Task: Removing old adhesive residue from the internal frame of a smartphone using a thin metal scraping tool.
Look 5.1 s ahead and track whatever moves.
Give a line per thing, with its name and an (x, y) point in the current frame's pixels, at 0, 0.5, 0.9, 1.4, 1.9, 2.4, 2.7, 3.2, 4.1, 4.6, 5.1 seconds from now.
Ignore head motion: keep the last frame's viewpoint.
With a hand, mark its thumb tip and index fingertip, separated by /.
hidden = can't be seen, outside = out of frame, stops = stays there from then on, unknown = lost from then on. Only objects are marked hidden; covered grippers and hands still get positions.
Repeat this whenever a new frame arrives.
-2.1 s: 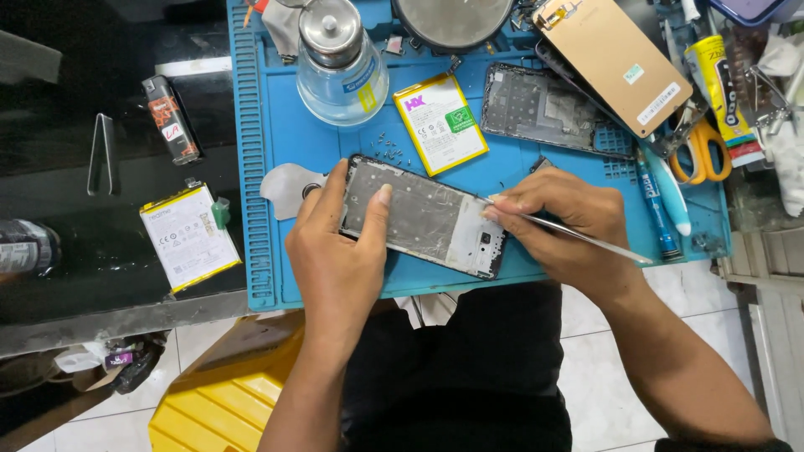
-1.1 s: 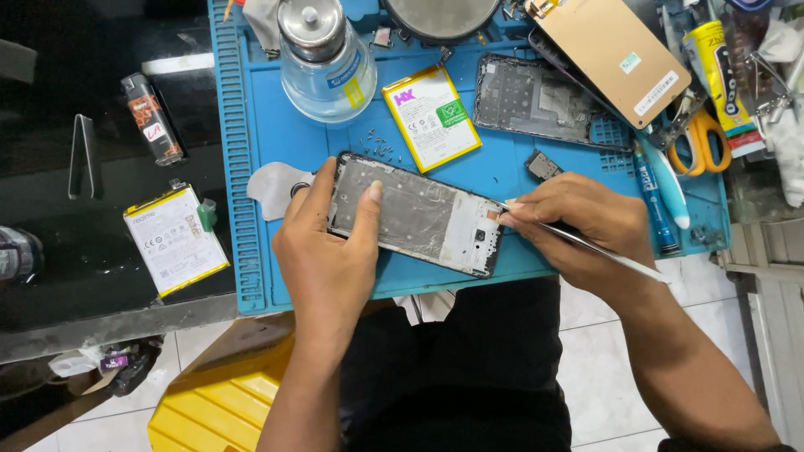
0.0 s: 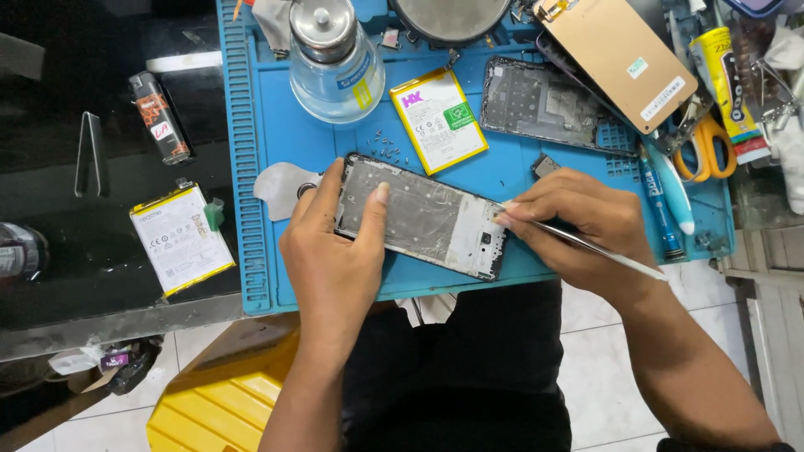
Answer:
thin metal tweezers (scraping tool): (580, 241) (584, 237) (573, 237) (564, 242) (587, 226) (524, 243) (534, 238) (568, 230) (588, 279) (577, 306) (640, 305)
right hand: (495, 224)/(511, 221) (495, 224)/(510, 213) (493, 222)/(507, 218) (491, 223)/(512, 225) (514, 212)/(519, 197) (485, 195)/(489, 194) (500, 195)/(498, 192) (532, 191)/(522, 168) (531, 239)/(536, 233) (547, 263)/(546, 269) (576, 260)/(572, 246)

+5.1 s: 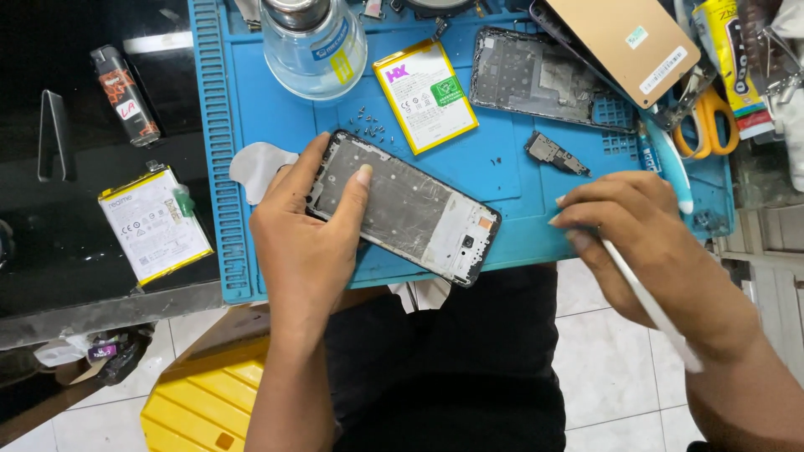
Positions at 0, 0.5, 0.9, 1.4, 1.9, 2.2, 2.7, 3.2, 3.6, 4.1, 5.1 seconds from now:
smartphone internal frame with silver plate: (403, 207) (401, 204) (401, 204) (394, 198) (389, 200) (387, 199) (385, 201) (385, 201) (387, 197) (398, 222) (425, 245)
thin metal tweezers (scraping tool): (634, 284) (697, 200) (690, 196) (679, 198) (586, 255) (563, 268) (568, 229) (554, 287) (571, 268) (617, 234) (579, 279)
left hand: (362, 174)/(328, 135) (358, 171)/(326, 133) (358, 170)/(326, 132) (350, 168)/(309, 132) (344, 170)/(305, 141) (343, 170)/(301, 142) (341, 173)/(300, 145) (342, 172)/(302, 146) (346, 167)/(309, 134) (378, 167)/(351, 129) (389, 185)/(371, 161)
right hand: (569, 239)/(564, 224) (622, 211)/(610, 192) (600, 203)/(613, 190) (567, 205)/(585, 198) (506, 235)/(527, 235) (502, 227)/(520, 233) (554, 200)/(510, 177) (538, 249)/(487, 248) (538, 220)/(528, 228) (532, 208)/(546, 211) (514, 259)/(515, 263)

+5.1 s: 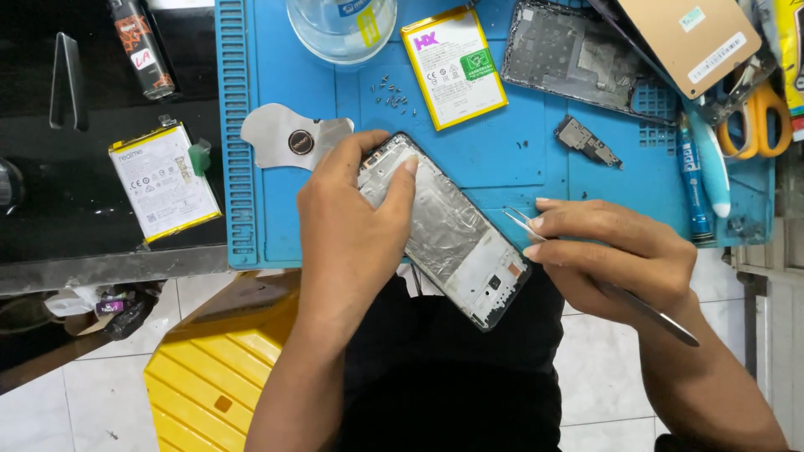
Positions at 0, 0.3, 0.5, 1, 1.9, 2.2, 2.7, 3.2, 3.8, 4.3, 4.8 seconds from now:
smartphone internal frame with silver plate: (441, 230) (438, 223) (437, 223) (439, 222) (443, 221) (443, 221) (444, 220) (443, 222) (439, 216) stops
thin metal tweezers (scraping tool): (602, 279) (609, 292) (605, 288) (608, 294) (615, 303) (603, 294) (603, 299) (601, 288) (595, 276) (597, 262) (610, 262)
left hand: (409, 163)/(393, 136) (401, 156)/(383, 131) (402, 156)/(386, 134) (402, 157)/(386, 136) (406, 157)/(388, 135) (407, 158)/(389, 135) (407, 158)/(389, 135) (407, 157)/(388, 135) (394, 154)/(375, 134) (392, 152)/(369, 127) (393, 148)/(369, 128)
right hand: (533, 252)/(534, 256) (544, 275)/(539, 272) (543, 275)/(535, 268) (553, 279)/(537, 270) (547, 280)/(540, 273) (538, 269)/(534, 270) (548, 274)/(539, 275) (540, 266)/(534, 267) (540, 254)/(529, 258) (544, 236)/(534, 244) (556, 234)/(539, 250)

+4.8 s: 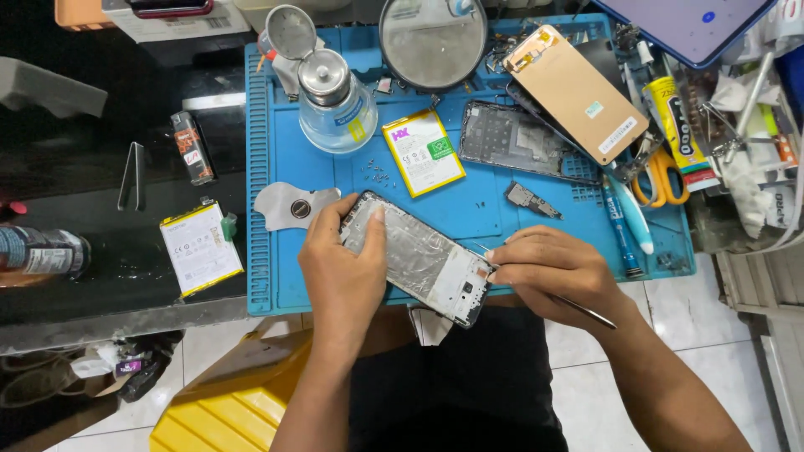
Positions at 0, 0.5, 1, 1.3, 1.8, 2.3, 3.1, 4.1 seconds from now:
right hand: (503, 270)/(493, 285) (500, 269)/(490, 282) (493, 271)/(482, 279) (496, 270)/(486, 280) (498, 268)/(484, 277) (500, 267)/(485, 280) (494, 272)/(483, 275) (500, 262)/(477, 272)

